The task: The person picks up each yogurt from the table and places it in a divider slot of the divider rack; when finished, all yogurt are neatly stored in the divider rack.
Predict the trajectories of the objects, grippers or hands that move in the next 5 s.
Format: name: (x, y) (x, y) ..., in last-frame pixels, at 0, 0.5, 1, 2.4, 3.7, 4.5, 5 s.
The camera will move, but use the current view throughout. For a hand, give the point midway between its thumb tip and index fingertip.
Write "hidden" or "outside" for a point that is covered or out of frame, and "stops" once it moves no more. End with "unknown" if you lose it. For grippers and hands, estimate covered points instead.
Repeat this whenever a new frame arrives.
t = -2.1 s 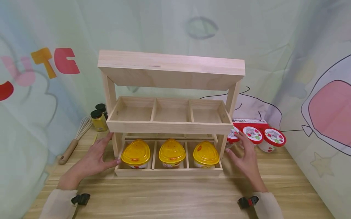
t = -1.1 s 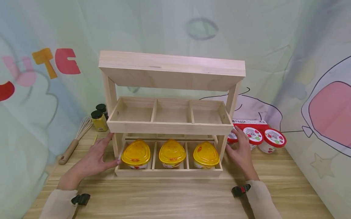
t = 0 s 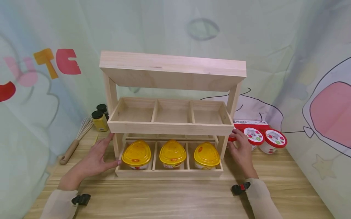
white yogurt cup with red lid: (232, 138) (231, 138) (231, 139) (242, 129) (251, 125) (253, 118) (248, 112)
right hand: (222, 138) (217, 134) (215, 132) (228, 130) (240, 126) (243, 119) (237, 114)

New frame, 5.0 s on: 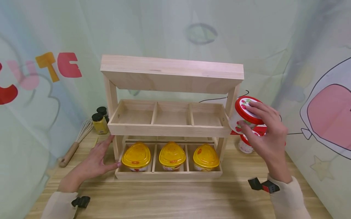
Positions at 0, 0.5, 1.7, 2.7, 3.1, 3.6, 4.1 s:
white yogurt cup with red lid: (246, 114) (232, 110) (199, 101) (167, 102) (158, 101) (148, 101) (138, 101)
right hand: (236, 116) (222, 110) (189, 103) (157, 106) (148, 105) (138, 104) (128, 105)

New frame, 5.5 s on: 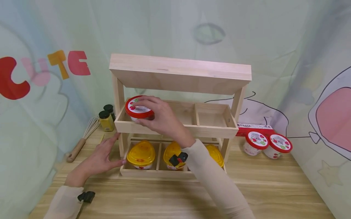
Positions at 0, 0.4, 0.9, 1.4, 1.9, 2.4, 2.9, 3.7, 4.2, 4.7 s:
right hand: (129, 114) (135, 112) (153, 110) (175, 109) (193, 111) (215, 112) (244, 113) (254, 123) (248, 129) (248, 132)

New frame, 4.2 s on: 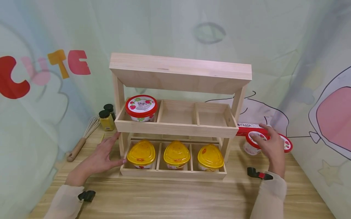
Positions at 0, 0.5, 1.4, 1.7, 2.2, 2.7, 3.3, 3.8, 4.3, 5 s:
white yogurt cup with red lid: (254, 142) (254, 142) (255, 141) (255, 141) (255, 140) (259, 133) (266, 125) (267, 123) (261, 118) hidden
right hand: (248, 128) (248, 131) (242, 137) (243, 137) (243, 135) (247, 128) (252, 122) (255, 120) (248, 120) (241, 114)

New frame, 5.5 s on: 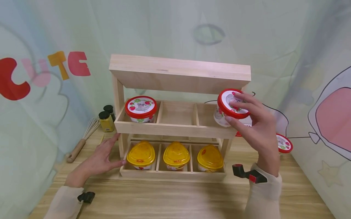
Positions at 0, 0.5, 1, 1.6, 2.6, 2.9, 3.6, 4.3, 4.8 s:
white yogurt cup with red lid: (232, 107) (212, 104) (192, 104) (183, 105) (180, 110) stops
right hand: (222, 110) (203, 107) (182, 107) (173, 108) (169, 115) (169, 117) (180, 115) (210, 115) (228, 116)

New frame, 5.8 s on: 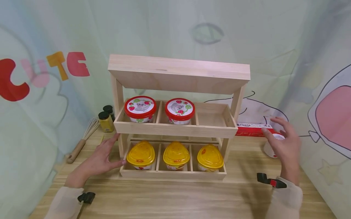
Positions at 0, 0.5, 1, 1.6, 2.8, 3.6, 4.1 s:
white yogurt cup with red lid: (275, 145) (275, 145) (275, 145) (277, 145) (275, 144) (277, 140) (283, 131)
right hand: (260, 123) (272, 130) (270, 137) (270, 141) (267, 142) (268, 138) (274, 129)

